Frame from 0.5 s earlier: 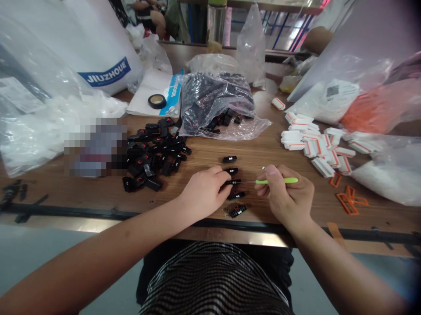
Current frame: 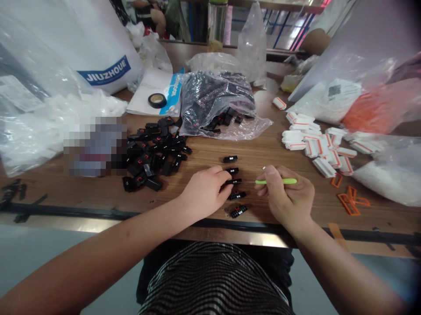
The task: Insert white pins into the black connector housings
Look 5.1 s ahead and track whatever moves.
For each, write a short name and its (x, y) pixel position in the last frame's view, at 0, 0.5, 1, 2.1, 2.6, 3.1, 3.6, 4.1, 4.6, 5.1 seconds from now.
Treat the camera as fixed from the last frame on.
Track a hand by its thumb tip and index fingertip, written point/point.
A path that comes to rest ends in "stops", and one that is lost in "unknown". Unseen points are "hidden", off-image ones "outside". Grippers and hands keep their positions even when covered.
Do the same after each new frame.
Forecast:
green-handled pick tool: (277, 181) (283, 183) (280, 184) (276, 181) (287, 166) (273, 167) (273, 168) (269, 169) (273, 172) (270, 191)
left hand: (230, 186)/(230, 186) (230, 187)/(231, 186) (231, 188)/(231, 187) (231, 188)/(231, 188) (230, 189)/(230, 184) (230, 176)/(233, 172) stops
right hand: (266, 169)/(259, 184) (274, 170)/(264, 183) (270, 170)/(262, 184) (264, 169)/(260, 186) (281, 149)/(270, 170) (267, 153)/(256, 169) (266, 154)/(256, 169) (262, 156)/(255, 171) (264, 161)/(256, 175) (254, 177)/(253, 189)

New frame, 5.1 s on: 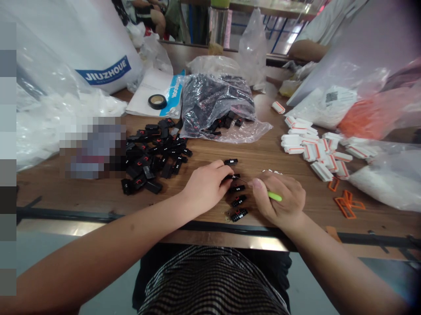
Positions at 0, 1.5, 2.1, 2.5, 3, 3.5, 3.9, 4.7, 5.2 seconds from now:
green-handled pick tool: (271, 195) (276, 183) (271, 183) (275, 180) (275, 177) (279, 179) (278, 179) (270, 171) (288, 153)
right hand: (255, 181)/(254, 194) (265, 171)/(258, 183) (261, 171)/(256, 185) (266, 166)/(259, 180) (266, 165)/(258, 179) (271, 165)/(261, 179) (271, 166)/(261, 180) (260, 159)/(255, 176) (280, 137)/(270, 157)

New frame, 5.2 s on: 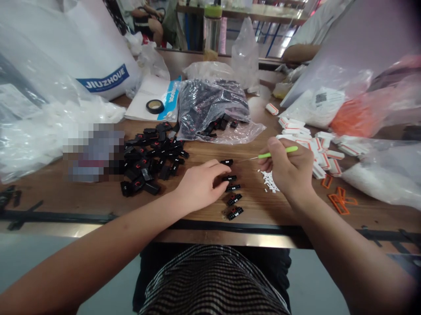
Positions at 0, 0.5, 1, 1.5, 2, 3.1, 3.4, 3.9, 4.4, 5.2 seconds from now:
green-handled pick tool: (278, 152) (263, 153) (260, 155) (258, 158) (255, 155) (260, 158) (261, 158) (256, 162) (263, 157) (259, 160)
left hand: (225, 180)/(230, 173) (225, 165)/(228, 162) (224, 166)/(228, 162) stops
right hand: (269, 137)/(262, 156) (257, 140)/(249, 156) (254, 142)/(247, 157) (251, 145)/(245, 161) (248, 143)/(244, 159) (253, 145)/(246, 160) (255, 145)/(246, 160) (249, 149)/(243, 164) (258, 143)/(251, 159) (252, 148)/(246, 163)

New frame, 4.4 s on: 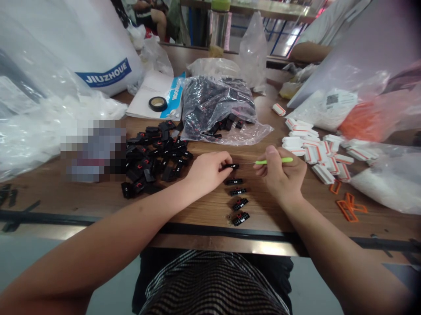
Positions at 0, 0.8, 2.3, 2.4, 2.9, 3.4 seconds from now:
green-handled pick tool: (274, 161) (269, 165) (271, 160) (271, 159) (271, 160) (288, 156)
right hand: (270, 146)/(260, 163) (263, 151)/(254, 167) (266, 145)/(257, 162) (266, 145)/(257, 162) (267, 145)/(257, 161) (285, 141)/(271, 157)

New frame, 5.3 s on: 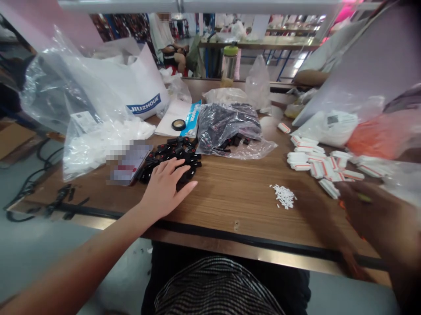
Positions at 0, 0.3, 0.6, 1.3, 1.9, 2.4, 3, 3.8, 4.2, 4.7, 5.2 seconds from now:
green-handled pick tool: (364, 199) (327, 203) stops
black connector housing: hidden hidden hidden (264, 202) (249, 202) (245, 206) (244, 208) stops
small white pin: hidden hidden hidden hidden hidden hidden hidden hidden hidden (265, 206) (249, 208)
left hand: (194, 181)/(193, 169) (232, 155)/(238, 156) (242, 142)/(246, 144) (262, 201)/(261, 195) (251, 205)/(261, 198) (248, 209)/(254, 207) (248, 210)/(252, 207) (248, 211)/(253, 208) (248, 211)/(252, 208) (248, 213)/(248, 208) (246, 212)/(246, 210)
right hand: (337, 192)/(336, 191) (318, 198)/(316, 192) (320, 198)/(322, 196) (278, 212)/(273, 200) (265, 204)/(256, 199) (302, 199)/(296, 202) (300, 197)/(293, 196) (307, 195)/(298, 194) unknown

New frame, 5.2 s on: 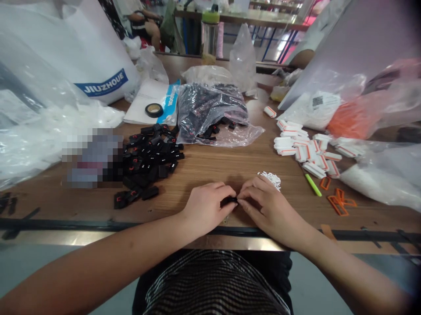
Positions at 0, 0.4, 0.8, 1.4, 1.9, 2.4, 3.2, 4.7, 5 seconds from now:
small white pin: hidden hidden hidden hidden hidden (247, 193) hidden (235, 203) (236, 202)
right hand: (241, 199)/(240, 204) (240, 206)/(236, 203) (276, 176)/(273, 179) (286, 177)/(283, 179) (288, 178)/(287, 181) (254, 190)/(253, 193) (238, 199)/(239, 203) (243, 206)/(239, 206) (239, 206)/(238, 205)

